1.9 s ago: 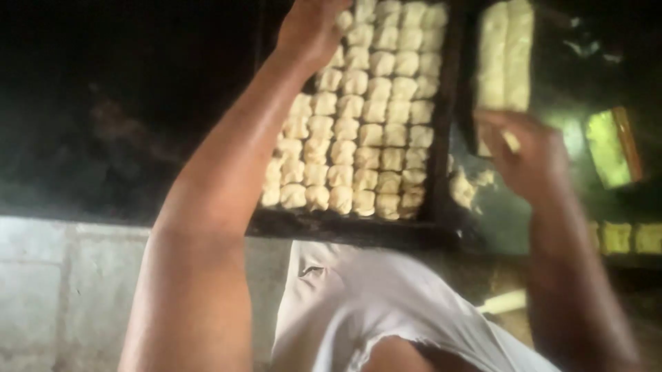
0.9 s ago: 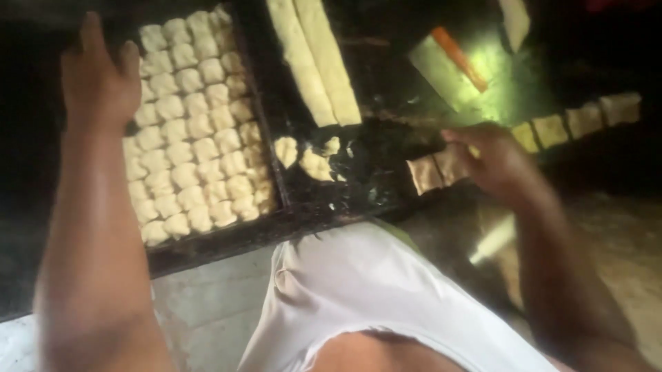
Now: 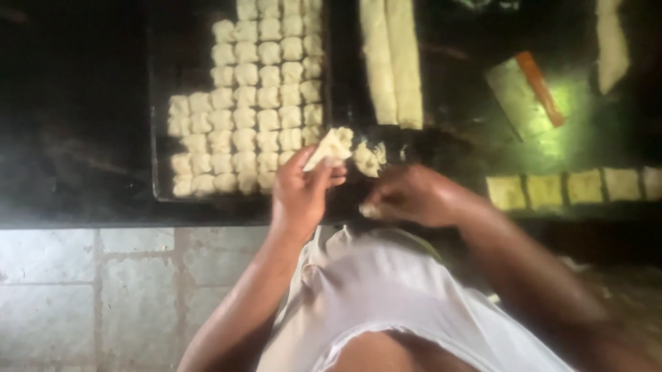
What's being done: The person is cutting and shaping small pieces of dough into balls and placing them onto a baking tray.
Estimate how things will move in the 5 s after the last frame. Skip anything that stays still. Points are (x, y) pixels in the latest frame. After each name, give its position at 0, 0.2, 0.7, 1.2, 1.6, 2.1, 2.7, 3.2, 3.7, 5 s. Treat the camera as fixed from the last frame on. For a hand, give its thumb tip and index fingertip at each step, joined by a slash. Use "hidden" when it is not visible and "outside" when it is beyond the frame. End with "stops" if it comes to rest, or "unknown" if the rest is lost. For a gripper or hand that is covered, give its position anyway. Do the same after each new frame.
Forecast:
small dough square: (329, 150) (350, 165) (363, 168) (407, 171) (407, 162) (409, 171) (384, 159) (164, 52) (186, 26) hidden
left hand: (332, 159)/(332, 146) (356, 176)/(355, 157) (364, 162)/(382, 156) (393, 180)/(388, 177) (400, 175)/(405, 139) (397, 174)/(398, 151) (256, 149)/(235, 113) (161, 187)/(144, 167) (129, 207)/(112, 193) (171, 185)/(166, 172)
right hand: (382, 201)/(375, 192) (372, 176)/(376, 168) (372, 193)/(379, 166) (406, 168)/(401, 145) (410, 186)/(423, 163) (405, 166)/(402, 154) (399, 171)/(400, 135) (234, 52)/(233, 28) (210, 16)/(203, 10) unknown

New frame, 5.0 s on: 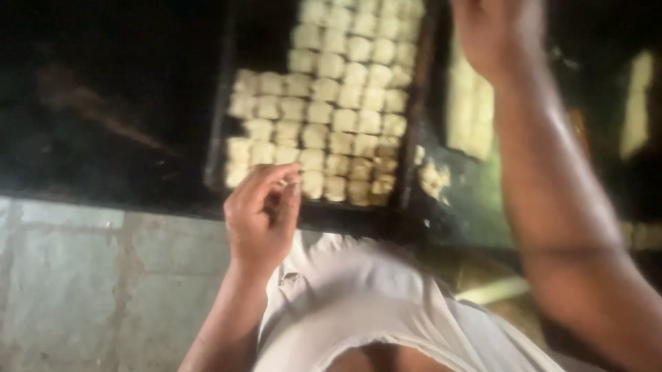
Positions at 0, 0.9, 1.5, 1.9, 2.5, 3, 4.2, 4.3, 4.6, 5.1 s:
small dough square: hidden (513, 227) (515, 227) (524, 225) (488, 208) (474, 193) (308, 59) (329, 50) (306, 59) (301, 56)
left hand: (296, 181)/(295, 165) (536, 247)/(529, 223) (528, 224)/(523, 216) (535, 240)/(538, 215) (497, 210)/(493, 199) (470, 178)/(452, 129) (292, 83)/(299, 66) (308, 66)/(322, 51) (294, 65)/(309, 56) (266, 38)/(275, 10)

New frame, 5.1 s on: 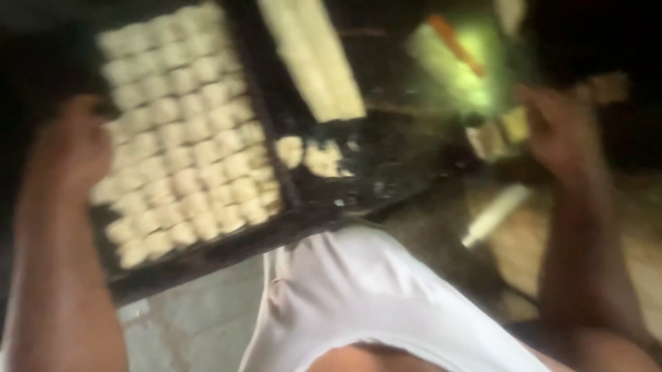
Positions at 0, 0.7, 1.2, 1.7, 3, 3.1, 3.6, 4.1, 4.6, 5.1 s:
small dough square: (136, 127) (120, 132) stops
small dough square: (486, 139) (451, 143) (419, 169) (383, 181) (339, 152) (315, 153) (321, 149) (349, 147) (377, 158) (392, 146)
left hand: (95, 131)/(93, 102) (430, 184)/(418, 141) (422, 174)/(423, 163) (369, 172)/(377, 166) (345, 162)/(333, 136) (324, 162)/(308, 137) (328, 159)/(311, 139) (362, 168)/(349, 140) (368, 162)/(338, 132) (252, 193)/(248, 162)
right hand: (527, 110)/(523, 100) (467, 142)/(467, 128) (432, 171)/(423, 133) (397, 186)/(395, 175) (383, 172)/(387, 168) (373, 164)/(373, 151) (365, 178)/(357, 173) (374, 167)/(373, 160) (382, 163)/(372, 152) (413, 140)/(407, 123)

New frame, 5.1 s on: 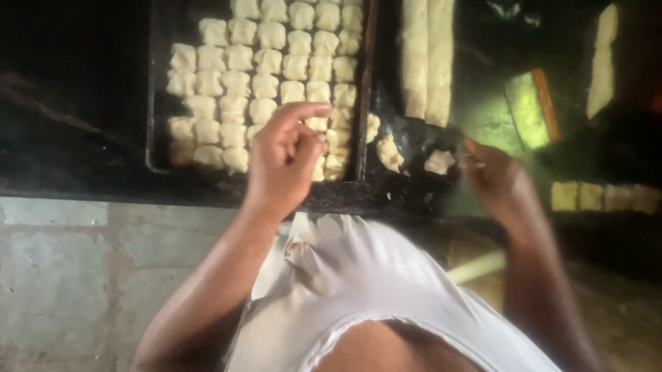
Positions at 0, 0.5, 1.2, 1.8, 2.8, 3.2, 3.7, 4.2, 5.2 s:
small dough square: (440, 161) (363, 98) (219, 60) (183, 20) stops
small dough square: (565, 196) (565, 196) (565, 196) (565, 196) (445, 195) (426, 187) (427, 179) (397, 163) (381, 132)
left hand: (319, 140)/(331, 109) (174, 148)/(167, 119) (99, 173)/(77, 151) (200, 135)/(200, 115) (467, 204)/(469, 179) (437, 178)/(444, 172) (440, 195)/(437, 180) (407, 186)/(414, 161) (395, 142)/(398, 129)
right hand: (464, 164)/(462, 147) (366, 117)/(363, 84) (209, 59)/(201, 45) (468, 134)/(462, 122) (482, 204)/(482, 178) (442, 204)/(460, 187) (447, 186)/(444, 171) (408, 207)/(425, 185) (423, 210)/(419, 204)

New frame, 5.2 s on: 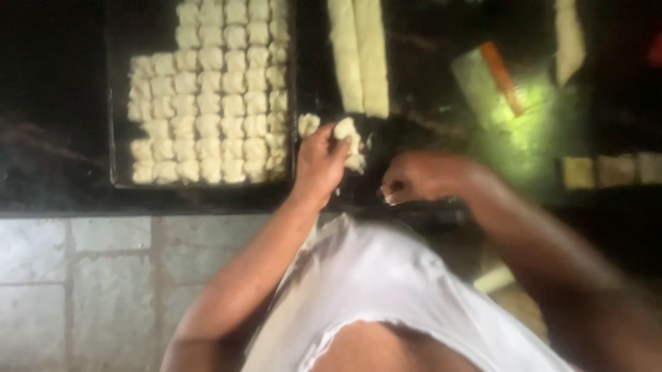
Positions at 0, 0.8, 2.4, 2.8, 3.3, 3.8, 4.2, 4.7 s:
small dough square: (346, 134) (413, 166) (166, 49) (189, 63) hidden hidden hidden (207, 16)
small dough square: (578, 173) (578, 173) hidden hidden hidden hidden (559, 146) (430, 155)
left hand: (352, 141)/(354, 129) (403, 178)/(411, 169) (129, 203)/(117, 190) (138, 204)/(130, 194) (172, 167)/(176, 157) (249, 124)/(251, 114) (340, 115)/(346, 104) (399, 146)/(400, 125)
right hand: (393, 201)/(391, 195) (412, 158)/(409, 153) (199, 43)/(190, 33) (227, 55)/(217, 41) unknown

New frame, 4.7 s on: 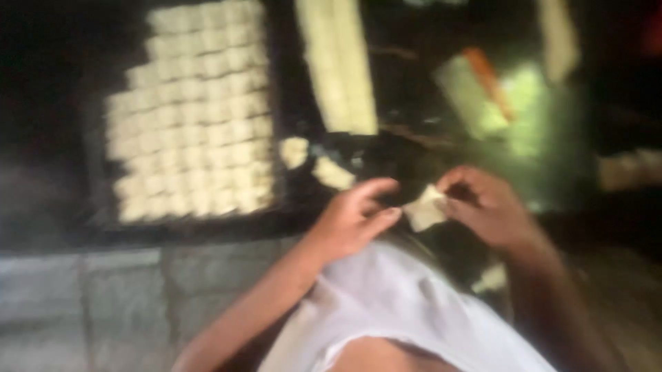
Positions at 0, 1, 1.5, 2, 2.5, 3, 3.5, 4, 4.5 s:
small dough square: (425, 209) (394, 165) (382, 147) (389, 142) (369, 179) (357, 171) (294, 161) (260, 182) hidden
left hand: (386, 211)/(387, 185) (352, 147)/(347, 131) (385, 167)/(373, 143) (402, 168)/(384, 150) (361, 168)/(373, 165) (351, 184)/(339, 189) (298, 176)/(298, 152) (252, 188)/(235, 157) (147, 233)/(128, 218)

